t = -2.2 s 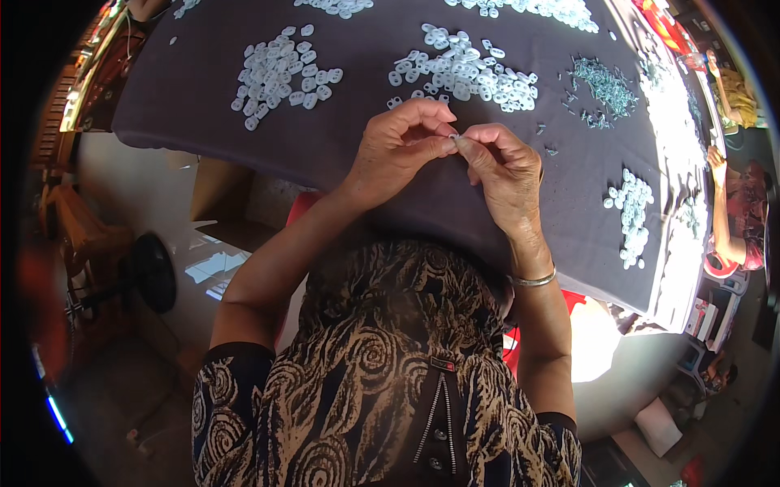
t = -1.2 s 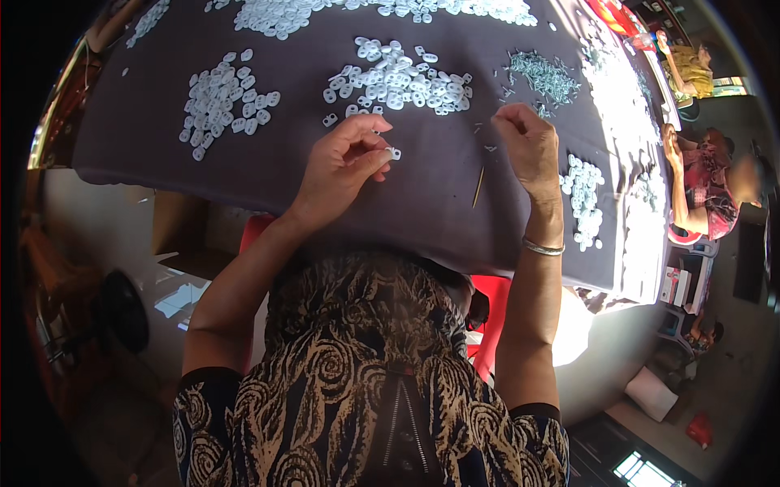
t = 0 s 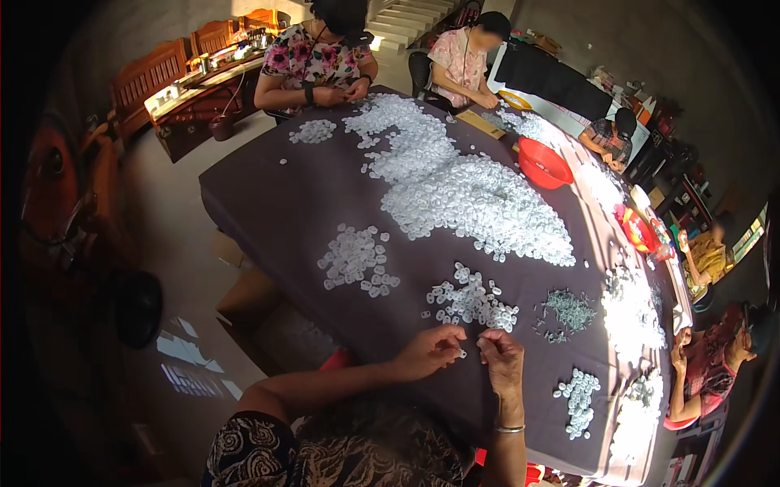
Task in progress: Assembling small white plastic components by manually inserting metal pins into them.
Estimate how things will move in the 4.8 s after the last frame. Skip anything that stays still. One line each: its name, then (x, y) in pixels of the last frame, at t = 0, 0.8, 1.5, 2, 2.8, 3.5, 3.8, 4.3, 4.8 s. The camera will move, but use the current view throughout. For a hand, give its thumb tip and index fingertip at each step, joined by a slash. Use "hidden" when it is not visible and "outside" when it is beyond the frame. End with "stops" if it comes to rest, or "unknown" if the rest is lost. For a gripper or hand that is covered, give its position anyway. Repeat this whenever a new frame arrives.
right hand: (479, 341)/(482, 337) (476, 352)/(474, 354) (473, 346)/(469, 345) (469, 347)/(466, 348) (466, 347)/(469, 349) (474, 338)/(466, 349) (479, 339)/(466, 352) (472, 344)/(469, 346) (467, 354)/(467, 356)

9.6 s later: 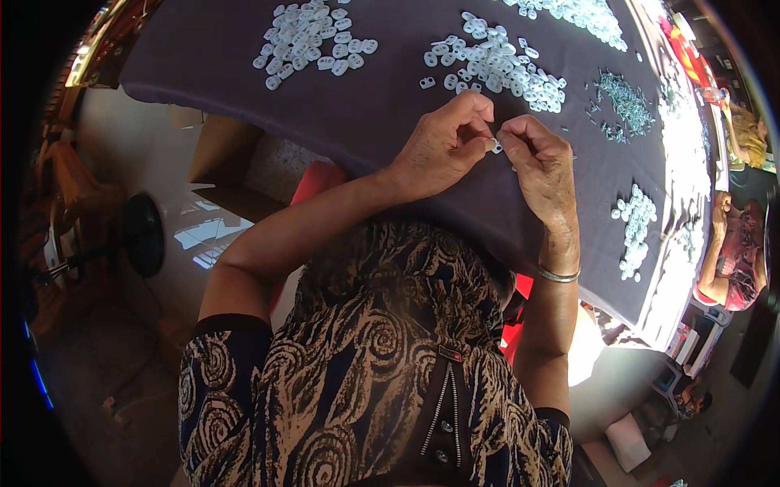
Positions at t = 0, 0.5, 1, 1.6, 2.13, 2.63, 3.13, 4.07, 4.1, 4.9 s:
small white plastic insert: (496, 146) (492, 142) (495, 142) (495, 146) (434, 59) (441, 70) (448, 81) (488, 128) (489, 132) (490, 143)
small metal pin: (495, 139) (495, 137) (495, 135) (495, 139) hidden hidden hidden (491, 118) (492, 122) (493, 134)
left hand: (489, 142)/(488, 122) (488, 141)/(485, 120) (488, 139)/(485, 121) (490, 143)/(487, 122) (431, 63)/(424, 50) (448, 99)/(437, 88) (445, 81)/(438, 70) (479, 124)/(472, 112) (482, 127)/(475, 116) (483, 140)/(480, 122)
right hand: (504, 137)/(504, 137) (497, 131)/(500, 139) (508, 121)/(499, 137) (527, 113)/(503, 140) (514, 105)/(510, 108) (500, 92)/(500, 77) (526, 107)/(527, 97) (507, 123)/(514, 117) (508, 123)/(515, 118) (507, 118)/(503, 116)

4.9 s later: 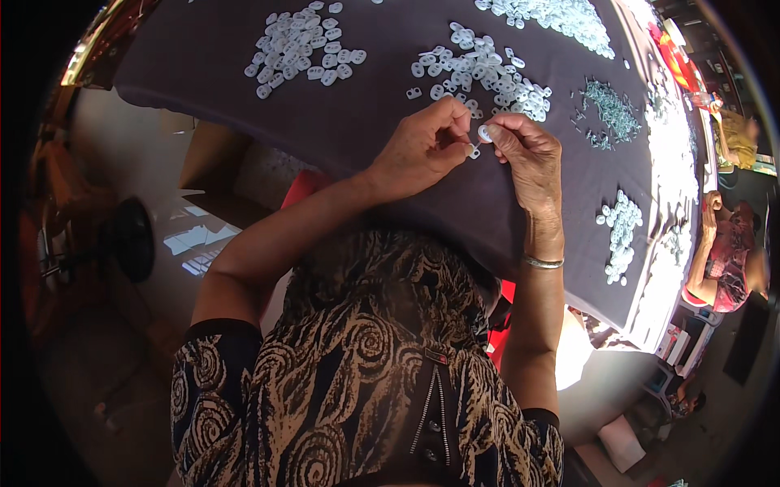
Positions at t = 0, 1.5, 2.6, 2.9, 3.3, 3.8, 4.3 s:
white oval plastic shell: (485, 133) (479, 135) (470, 144) (472, 152) (475, 151) (475, 150) (470, 158)
right hand: (491, 128)/(488, 126) (485, 131)/(483, 128) (468, 158)/(470, 139) (474, 156)/(473, 142) (466, 156)/(470, 138) (469, 158)/(476, 134) (454, 164)/(472, 150)

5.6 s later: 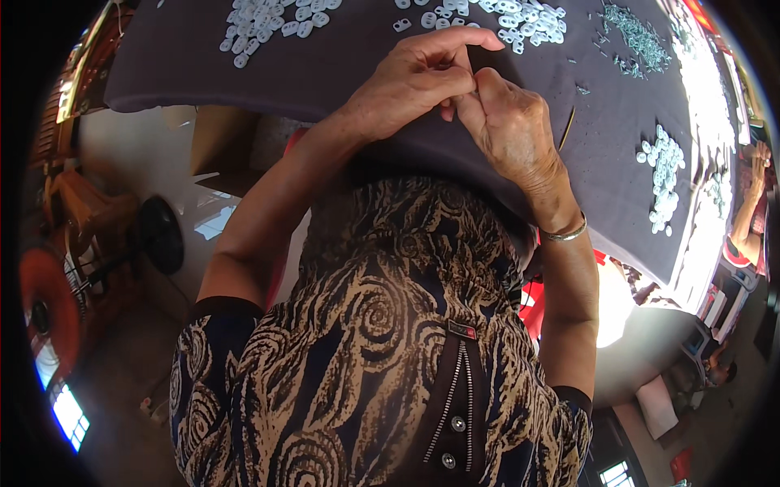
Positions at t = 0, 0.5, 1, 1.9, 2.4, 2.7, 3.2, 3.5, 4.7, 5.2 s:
white oval plastic shell: hidden hidden hidden (484, 95) (492, 80) (491, 70) (501, 77) (498, 77) (486, 74) (492, 73)
left hand: (474, 78)/(504, 51) (467, 82)/(501, 49) (473, 83)/(502, 50) (476, 80)/(502, 44) (537, 88)/(546, 73) (542, 69)/(536, 65) (548, 60)/(550, 77) (548, 55)/(549, 74) (475, 70)/(484, 58) (479, 74)/(484, 61)
right hand: (460, 91)/(482, 98) (460, 92)/(481, 100) (452, 105)/(482, 99) (457, 107)/(489, 91) (463, 106)/(469, 86) (469, 97)/(470, 76) (484, 99)/(487, 76) (485, 97)/(489, 73) (481, 90)/(488, 83) (483, 89)/(481, 92)

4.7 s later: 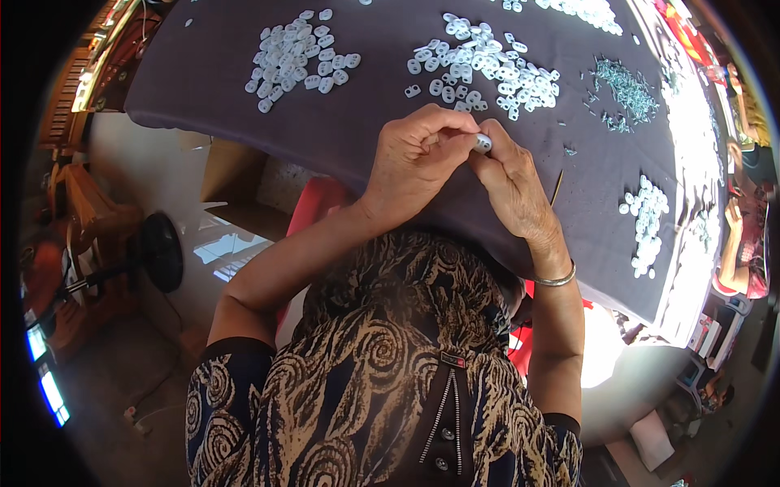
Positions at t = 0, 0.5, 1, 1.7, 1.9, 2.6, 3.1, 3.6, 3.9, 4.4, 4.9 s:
white oval plastic shell: (483, 142) (487, 142) (499, 142) (507, 130) (508, 131) (510, 131) (505, 131) (508, 132) (509, 134) (509, 142) (499, 151)
left hand: (473, 140)/(481, 129) (476, 144)/(481, 132) (488, 139)/(496, 122) (496, 127)/(495, 107) (495, 126)/(494, 107) (498, 130)/(501, 111) (496, 130)/(499, 112) (498, 127)/(490, 109) (502, 126)/(495, 117) (505, 137)/(498, 118) (497, 142)/(503, 113)
right hand: (477, 156)/(484, 149) (479, 156)/(477, 159) (490, 154)/(479, 160) (507, 141)/(492, 145) (515, 142)/(500, 147) (520, 139)/(509, 147) (514, 141)/(507, 149) (501, 144)/(515, 113) (495, 147)/(503, 121) (500, 149)/(505, 122) (501, 160)/(496, 126)

